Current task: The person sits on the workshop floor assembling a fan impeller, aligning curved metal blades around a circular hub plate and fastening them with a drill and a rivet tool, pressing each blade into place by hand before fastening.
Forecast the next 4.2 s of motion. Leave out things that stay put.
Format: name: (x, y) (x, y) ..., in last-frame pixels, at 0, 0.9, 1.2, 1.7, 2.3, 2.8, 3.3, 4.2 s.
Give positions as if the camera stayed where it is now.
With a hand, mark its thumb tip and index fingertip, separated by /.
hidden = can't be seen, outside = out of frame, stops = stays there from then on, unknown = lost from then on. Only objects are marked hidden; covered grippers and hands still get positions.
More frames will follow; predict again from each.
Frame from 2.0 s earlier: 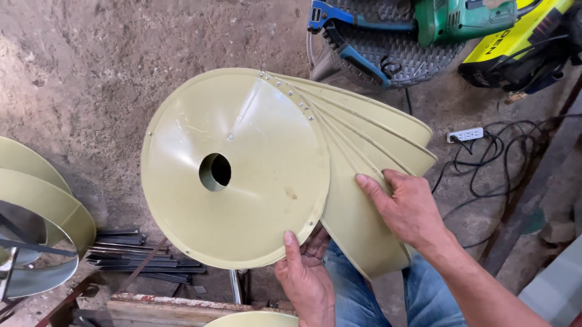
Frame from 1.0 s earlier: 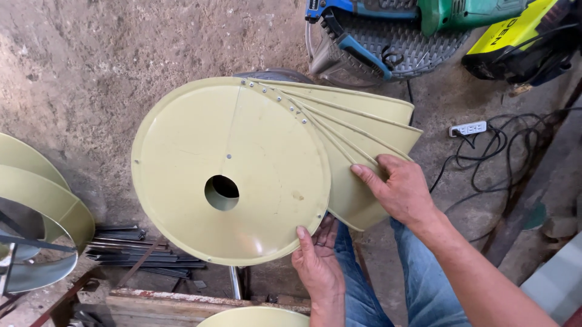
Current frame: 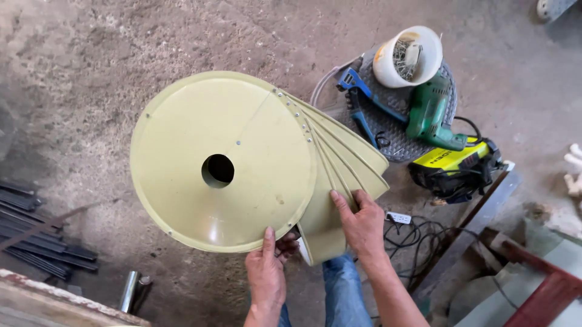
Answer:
pale green impeller hub with riveted blades: (246, 165) (221, 159) (219, 155) (212, 155) (216, 150) (216, 152) (219, 166) (221, 177)
left hand: (267, 232)/(279, 226) (275, 199)/(252, 152) (277, 194)/(255, 150) (274, 191)/(252, 145) (274, 189)/(254, 141) (277, 186)/(254, 137) (272, 184)/(247, 137) (268, 179)/(239, 135)
right hand: (333, 194)/(346, 201) (318, 191)/(338, 190) (329, 164)/(314, 140) (326, 167)/(308, 141) (321, 172)/(304, 147) (322, 183)/(309, 157) (319, 198)/(304, 175) (314, 222)/(295, 199)

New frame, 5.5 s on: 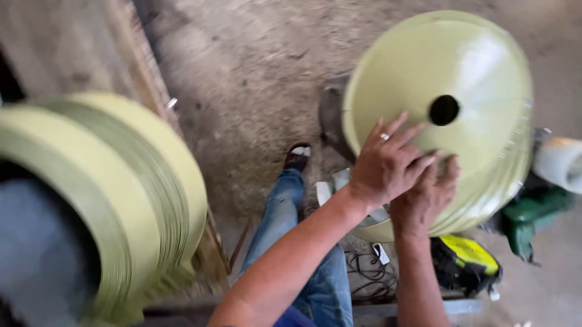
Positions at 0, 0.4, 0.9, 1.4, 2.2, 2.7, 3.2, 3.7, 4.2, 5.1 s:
pale green impeller hub with riveted blades: (441, 123) (436, 131) (436, 135) (437, 136) (448, 121) (459, 131) (500, 158) (493, 145) (505, 137) (515, 157)
curved pale green metal blade: hidden (95, 147) (93, 148) (90, 149) (101, 119) (249, 145) (426, 185) (452, 175) (444, 242) (446, 226)
left hand: (429, 161)/(416, 158) (152, 193)/(145, 193) (157, 195)/(126, 191) (168, 179)/(123, 179) (154, 176)/(141, 172) (252, 269)/(244, 268) (321, 238)/(318, 230) (404, 147)/(388, 153) (404, 134)/(390, 138) (408, 139)/(389, 146)
right hand: (401, 169)/(442, 151) (390, 165)/(444, 156) (404, 166)/(460, 160) (414, 162)/(471, 157) (416, 156)/(469, 145) (430, 143)/(463, 142) (485, 161)/(462, 157) (459, 176)/(452, 173) (434, 250)/(422, 240) (430, 227)/(456, 222)

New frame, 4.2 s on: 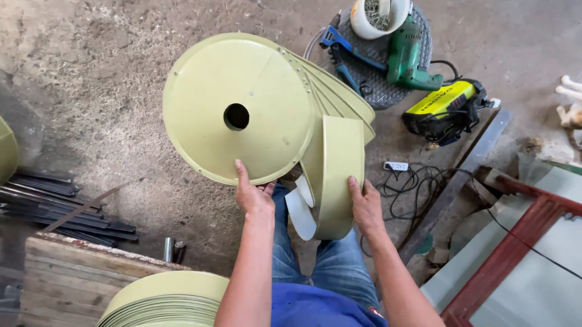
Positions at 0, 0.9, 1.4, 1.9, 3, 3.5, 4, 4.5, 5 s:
pale green impeller hub with riveted blades: (256, 114) (281, 108) (280, 107) (277, 108) (263, 110) (268, 113) (265, 111) (269, 109) (269, 107)
curved pale green metal blade: (341, 174) (334, 161) (333, 154) (329, 157) (331, 177) (332, 173) (318, 169) (317, 166) (316, 164)
left hand: (237, 161)/(247, 162) (244, 159)/(254, 165) (246, 159)/(253, 166) (246, 163)/(252, 170) (265, 158)/(268, 159) stops
right hand: (352, 179)/(346, 178) (335, 168)/(349, 141) (329, 150)/(338, 125) (323, 149)/(336, 123) (340, 194)/(351, 172) (339, 187)/(353, 166) (321, 174)/(337, 149) (318, 162)/(334, 136) (316, 154)/(329, 129)

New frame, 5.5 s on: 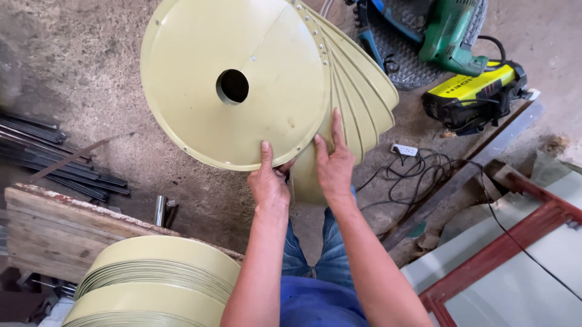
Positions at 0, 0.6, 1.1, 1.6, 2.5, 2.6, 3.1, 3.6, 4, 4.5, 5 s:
pale green impeller hub with riveted blades: (258, 86) (258, 91) (261, 87) (261, 84) (262, 69) (262, 70) (263, 76) (270, 77) (259, 75) (248, 78) (238, 80)
curved pale green metal blade: (312, 162) (316, 164) (321, 159) (321, 157) (321, 148) stops
green electric drill: (450, 36) (450, 36) (450, 36) (450, 36) (450, 36) (450, 36) (450, 36) (450, 36) (447, 24) (486, 11) (555, 143)
left hand: (266, 146)/(268, 142) (266, 149)/(268, 143) (268, 145)/(274, 143) (312, 78)/(298, 88) (319, 11)/(312, 6) (318, 11)/(311, 8) (328, 88)/(315, 6) (323, 109)/(297, 14) (315, 111)/(289, 13) (311, 112)/(286, 18) (311, 112)/(288, 20)
right hand: (317, 138)/(340, 109) (320, 141)/(340, 111) (324, 136)/(343, 106) (323, 132)/(343, 102) (324, 129)/(342, 98) (323, 129)/(341, 97) (325, 129)/(343, 99) (385, 106)/(398, 89) (426, 69)/(456, 15) (480, 54)/(498, 17) (550, 153)/(560, 133)

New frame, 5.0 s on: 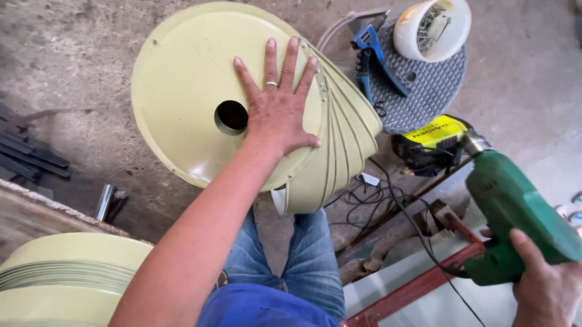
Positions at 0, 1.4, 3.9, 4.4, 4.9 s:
pale green impeller hub with riveted blades: (251, 104) (268, 111) (299, 127) (298, 122) (289, 120)
green electric drill: (514, 213) (449, 224) (431, 120) (428, 108) (437, 102)
left hand: (318, 150)/(315, 57) (335, 118)/(310, 54) (320, 115)/(309, 55) (320, 112)/(316, 60) (333, 131)/(311, 59)
right hand: (520, 232)/(526, 213) (441, 256)/(468, 210) (458, 123)/(443, 116) (444, 105)/(441, 108) (457, 93)/(462, 99)

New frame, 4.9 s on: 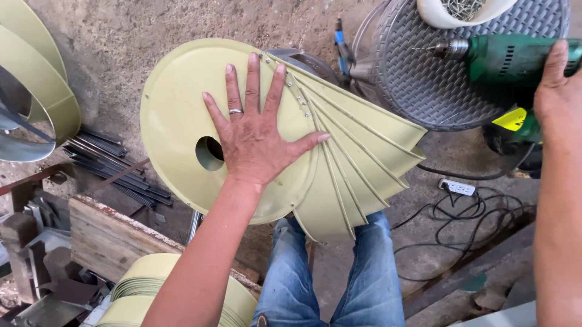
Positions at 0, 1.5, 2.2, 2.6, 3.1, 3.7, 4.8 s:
pale green impeller hub with riveted blades: (268, 136) (259, 140) (267, 143) (264, 139) (262, 138) (260, 138) (248, 138)
curved pale green metal blade: (322, 202) (315, 208) (313, 211) (312, 208) (327, 208) (321, 208) (313, 200)
green electric drill: (514, 65) (522, 74) stops
left hand: (326, 139)/(279, 66) (328, 156)/(282, 66) (329, 155)/(284, 69) (329, 155)/(285, 68) (329, 154)/(286, 65) (328, 154)/(285, 67) (322, 156)/(279, 70)
right hand: (555, 43)/(578, 48) (333, 201)/(342, 182) (325, 209)/(337, 187) (325, 200)/(337, 178) (345, 212)/(354, 191) (333, 197)/(343, 173) (328, 192)/(338, 170)

